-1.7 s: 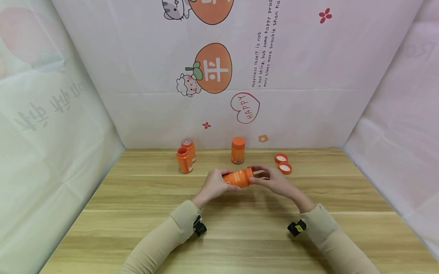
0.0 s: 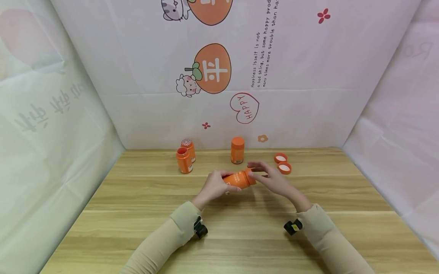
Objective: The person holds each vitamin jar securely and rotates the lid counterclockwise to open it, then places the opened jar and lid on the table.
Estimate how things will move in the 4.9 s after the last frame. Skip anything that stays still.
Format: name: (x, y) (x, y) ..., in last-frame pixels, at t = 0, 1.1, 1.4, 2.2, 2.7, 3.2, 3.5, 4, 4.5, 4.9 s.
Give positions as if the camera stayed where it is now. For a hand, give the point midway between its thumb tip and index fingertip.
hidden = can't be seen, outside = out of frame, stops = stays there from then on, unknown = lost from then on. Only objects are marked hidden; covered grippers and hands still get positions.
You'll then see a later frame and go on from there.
right hand: (253, 169) (253, 174) (253, 174) (252, 175) (253, 178) (254, 179) (255, 179) (253, 173) stops

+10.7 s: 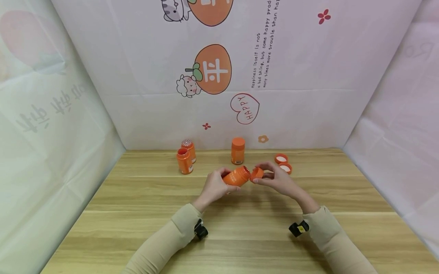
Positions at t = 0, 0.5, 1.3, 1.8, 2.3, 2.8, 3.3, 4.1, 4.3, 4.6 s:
orange vitamin jar: (236, 178) (231, 177) (222, 175) (218, 175) (212, 174) (207, 173) (201, 173) (192, 174) (190, 174) (188, 173)
orange screw lid: (257, 174) (260, 175) (263, 179) (267, 182) (271, 182) (276, 181) (281, 181) (287, 180) stops
left hand: (242, 181) (237, 179) (228, 177) (224, 175) (217, 174) (213, 174) (207, 173) (197, 175) (195, 174) (192, 174)
right hand: (260, 174) (261, 173) (266, 178) (269, 181) (274, 182) (278, 181) (283, 180) (290, 179) stops

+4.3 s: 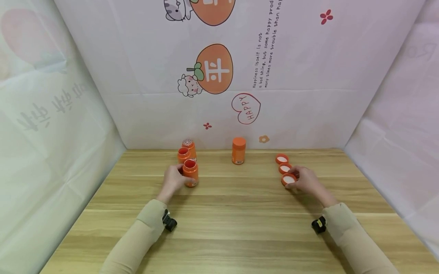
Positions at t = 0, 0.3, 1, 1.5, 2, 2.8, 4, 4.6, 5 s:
left hand: (196, 174) (193, 174) (189, 172) (187, 172) (186, 171) (184, 176) (198, 185) (210, 180) (218, 177)
right hand: (291, 179) (291, 179) (293, 179) (294, 179) (294, 178) (298, 180) (293, 196) (280, 190) (274, 185)

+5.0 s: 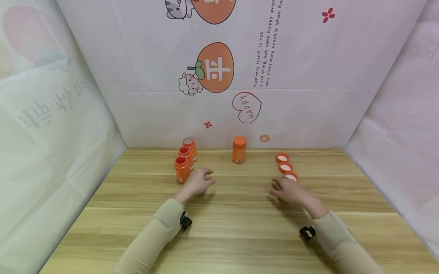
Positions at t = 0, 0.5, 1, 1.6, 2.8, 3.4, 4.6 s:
left hand: (218, 175) (227, 171) (230, 165) (232, 159) (240, 152) stops
right hand: (275, 185) (267, 179) (263, 175) (260, 173) stops

